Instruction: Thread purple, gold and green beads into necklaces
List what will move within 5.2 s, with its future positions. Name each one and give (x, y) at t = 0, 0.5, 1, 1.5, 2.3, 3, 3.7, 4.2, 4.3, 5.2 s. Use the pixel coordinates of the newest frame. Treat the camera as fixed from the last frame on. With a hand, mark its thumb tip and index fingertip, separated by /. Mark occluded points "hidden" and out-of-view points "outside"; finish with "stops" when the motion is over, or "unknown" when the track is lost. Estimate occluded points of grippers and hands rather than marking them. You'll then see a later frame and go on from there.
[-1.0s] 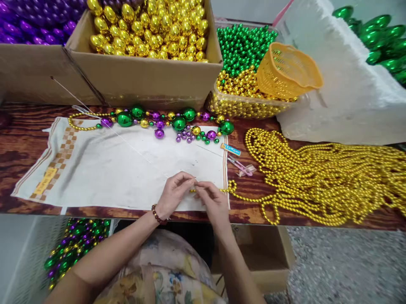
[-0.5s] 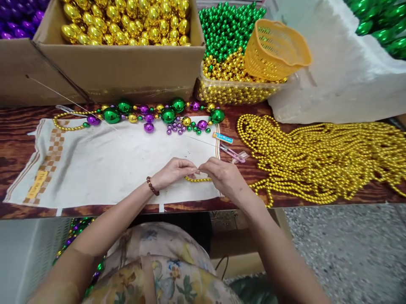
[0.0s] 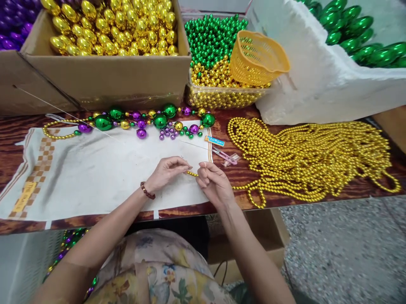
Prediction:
small gold bead strand: (193, 174) (185, 175) (182, 178) (182, 178) (184, 183) (215, 188) (192, 193) (192, 183) (199, 179) (112, 219)
left hand: (192, 168)/(190, 169) (186, 167)/(187, 168) (181, 163)/(182, 168) (182, 163)/(181, 167) (177, 164)/(176, 168) (170, 171)/(170, 176) (168, 210)/(154, 207) (136, 187)/(131, 188) (136, 186)/(132, 186) unknown
right hand: (204, 171)/(200, 166) (191, 171)/(180, 161) (188, 163)/(184, 167) (180, 160)/(181, 162) (189, 154)/(185, 156) (171, 175)/(169, 174) (221, 188)/(218, 184) (251, 182)/(247, 178) (258, 180)/(254, 176) (148, 218)/(153, 213)

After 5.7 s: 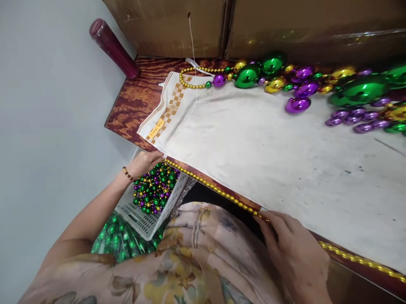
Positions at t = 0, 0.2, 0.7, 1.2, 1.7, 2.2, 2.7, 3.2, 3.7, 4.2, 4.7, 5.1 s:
small gold bead strand: (209, 185) (209, 185) (206, 184) (204, 183) (209, 185) (206, 184) (229, 164) (229, 161) (227, 159) stops
left hand: (164, 159)/(164, 159) (164, 158)/(164, 159) (160, 161)/(160, 159) (162, 160)/(159, 158) (164, 158)/(163, 159) (162, 158)/(161, 159) (182, 137)/(179, 132) (295, 200)/(298, 196) (288, 186)/(278, 189) (302, 186)/(291, 190) (306, 183)/(294, 189) (293, 182)/(297, 179)
right hand: (260, 216)/(260, 211) (268, 221)/(265, 214) (266, 219)/(262, 211) (264, 215)/(260, 215) (262, 213)/(260, 215) (261, 213)/(260, 215) (300, 206)/(292, 204) (326, 209)/(315, 204) (313, 203)/(303, 199) (306, 201)/(301, 204) (320, 203)/(301, 202) (316, 203)/(296, 198)

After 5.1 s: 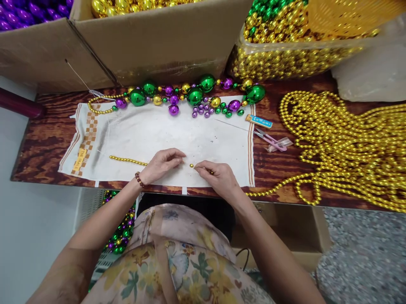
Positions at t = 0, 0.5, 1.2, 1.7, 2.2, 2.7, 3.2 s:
left hand: (182, 161)/(185, 158) (185, 157)/(188, 159) (184, 166)/(183, 165) (186, 164)/(180, 167) (200, 165)/(202, 162) (194, 160)/(190, 163) (189, 158)/(191, 157)
right hand: (199, 168)/(193, 170) (193, 162)/(189, 168) (202, 156)/(201, 162) (217, 151)/(215, 155) (227, 150)/(224, 156) (228, 155)/(225, 160) (226, 160)/(222, 164)

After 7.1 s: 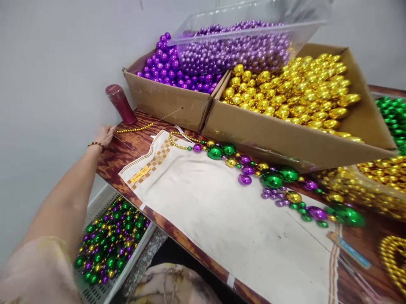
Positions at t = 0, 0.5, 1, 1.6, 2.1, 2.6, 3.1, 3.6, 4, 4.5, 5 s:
pink thread snips: (357, 277) (357, 277) (353, 275) (349, 273) (363, 274) (332, 259) (304, 243) (310, 236) (294, 238) (305, 226) (281, 216)
thin white thread: hidden hidden (313, 229) (267, 209) (265, 199) (286, 188) (290, 183) (280, 179) (279, 180) (245, 185) (257, 200)

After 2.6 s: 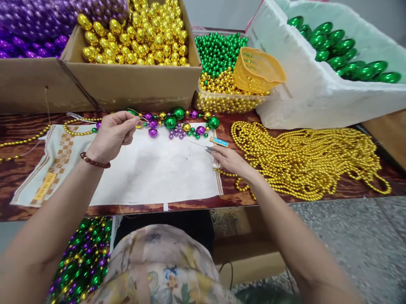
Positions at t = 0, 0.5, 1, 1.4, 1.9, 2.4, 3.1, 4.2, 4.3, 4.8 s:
pink thread snips: (214, 151) (200, 152) (202, 146) (196, 153) (195, 141) (178, 143) (178, 155) (182, 160) (184, 160) (187, 162)
thin white thread: (141, 117) (139, 112) (137, 113) (138, 115) (140, 134) (153, 141) (164, 146) (172, 148) (173, 148) (175, 154)
left hand: (142, 119)/(136, 124) (142, 116)/(137, 121) (140, 117)/(133, 122) (140, 116)/(134, 122) (146, 128)/(144, 131) (156, 138)/(154, 143) (165, 138)/(164, 147) (174, 137)/(177, 154) (176, 144)/(176, 154) (174, 155)/(176, 162)
right hand: (211, 152)/(206, 153) (200, 154)/(199, 150) (201, 149)/(200, 148) (195, 155)/(193, 153) (190, 144)/(188, 137) (174, 145)/(172, 141) (173, 152)/(168, 152) (180, 155)/(173, 155) (182, 155)/(175, 156) (183, 155)/(176, 156)

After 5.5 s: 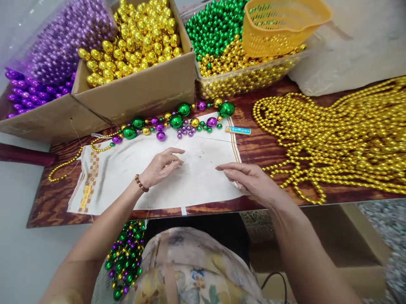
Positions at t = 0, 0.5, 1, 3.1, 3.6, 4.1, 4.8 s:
pink thread snips: (232, 178) (198, 177) (197, 175) (249, 149) stops
thin white thread: (180, 162) (184, 164) (185, 166) (206, 173) (213, 180) (220, 177) (233, 174)
left hand: (180, 161)/(184, 168) (185, 164)/(188, 168) (185, 169)/(189, 171) (206, 169)/(210, 179) (219, 181)/(222, 195) (223, 175)/(226, 180) (223, 150)/(225, 150)
right hand: (221, 171)/(215, 171) (198, 175)/(190, 179) (195, 171)/(189, 174) unknown

